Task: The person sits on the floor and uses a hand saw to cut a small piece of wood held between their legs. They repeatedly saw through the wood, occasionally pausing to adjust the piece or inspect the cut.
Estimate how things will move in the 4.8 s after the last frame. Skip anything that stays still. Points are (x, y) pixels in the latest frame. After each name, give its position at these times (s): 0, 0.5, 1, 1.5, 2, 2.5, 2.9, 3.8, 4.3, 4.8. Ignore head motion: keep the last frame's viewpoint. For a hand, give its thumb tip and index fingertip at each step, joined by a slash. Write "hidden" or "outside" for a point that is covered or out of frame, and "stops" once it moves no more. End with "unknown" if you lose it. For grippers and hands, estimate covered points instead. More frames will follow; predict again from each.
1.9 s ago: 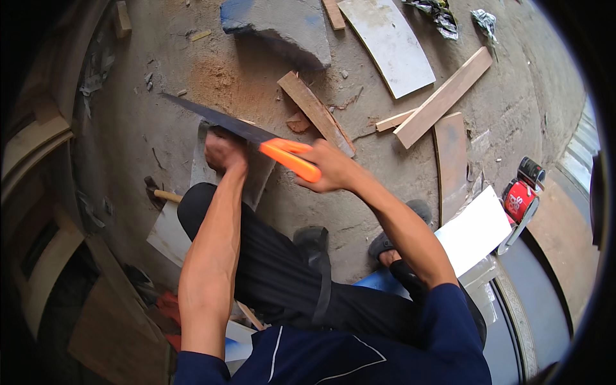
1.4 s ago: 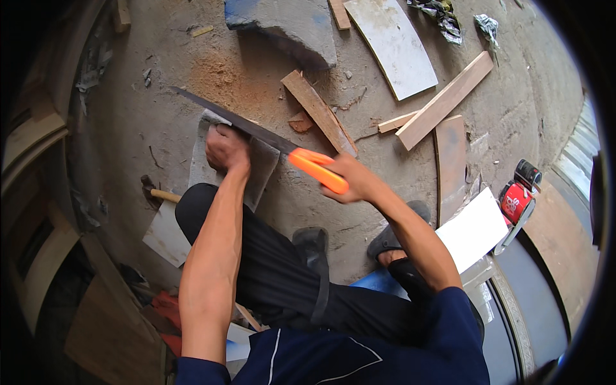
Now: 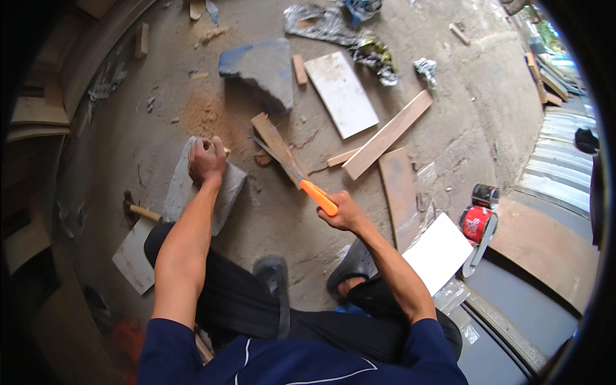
hand saw with orange handle: (293, 174) (290, 137) (244, 90) (193, 98) (192, 106) (203, 125) (222, 100) (204, 123) (253, 142) (246, 183)
short wooden workpiece: (219, 151) (227, 146) (219, 187) (219, 219) (228, 219) (199, 220) (184, 197) (183, 165) (223, 164) (220, 165)
left hand: (218, 139)/(211, 144) (236, 152)/(234, 144) (225, 163)/(208, 127) (207, 172)/(200, 146) (186, 152)/(190, 141) (108, 176)/(154, 125) (187, 179)/(169, 144) (201, 162)/(184, 143) (232, 168)/(215, 152) (224, 164)/(214, 161)
right hand: (319, 211)/(322, 208) (335, 180)/(340, 175) (267, 154)/(277, 150) (223, 181)/(217, 152) (202, 191)/(196, 149) (197, 195)/(194, 156) (193, 180)/(201, 144) (214, 180)/(205, 161) (264, 192)/(276, 177) (266, 225)/(276, 221)

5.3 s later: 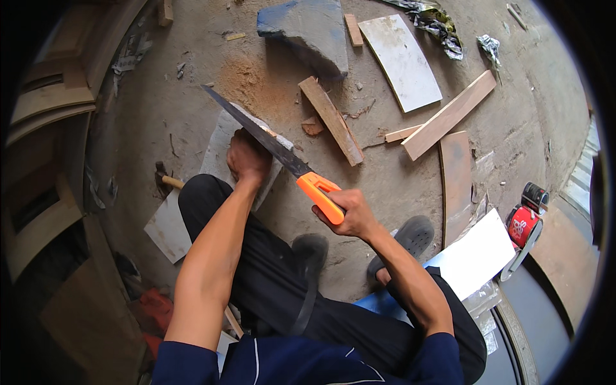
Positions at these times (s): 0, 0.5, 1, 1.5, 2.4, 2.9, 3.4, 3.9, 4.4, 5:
hand saw with orange handle: (283, 155) (281, 155) (280, 154) (270, 147) (279, 153) (271, 147) (281, 153) (284, 152) (289, 160) (275, 150)
right hand: (316, 211)/(326, 209) (325, 211)/(332, 208) (325, 212)/(328, 208) (316, 203)/(320, 199) (322, 210)/(328, 206) (320, 205)/(326, 200) (323, 206)/(328, 200) (332, 211)/(338, 205) (333, 211)/(337, 207) (325, 206)/(329, 199)

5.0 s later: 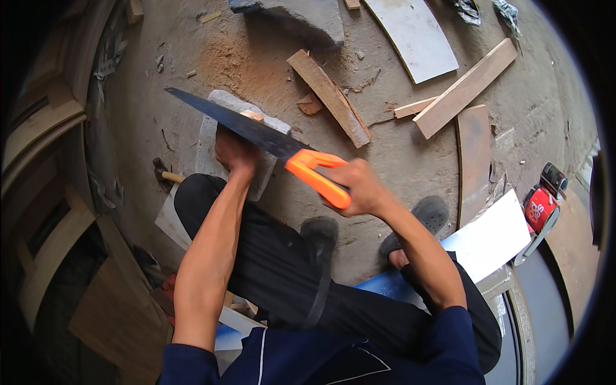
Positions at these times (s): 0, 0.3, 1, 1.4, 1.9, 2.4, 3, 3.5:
hand saw with orange handle: (268, 141) (245, 128) (281, 147) (290, 155) (255, 130) (273, 137) (276, 138) (254, 129)
left hand: (255, 124)/(237, 123) (256, 125)/(241, 122) (255, 121)/(238, 121) (255, 119)/(233, 120) (254, 120)/(239, 120) (258, 117)/(245, 117) (258, 119)/(248, 116) (255, 116)/(250, 119)
right hand: (329, 198)/(332, 191) (313, 188)/(316, 182) (339, 213)/(349, 205) (352, 217)/(360, 211) (313, 190)/(324, 185) (332, 201)/(334, 197) (333, 202)/(334, 197) (313, 188)/(315, 183)

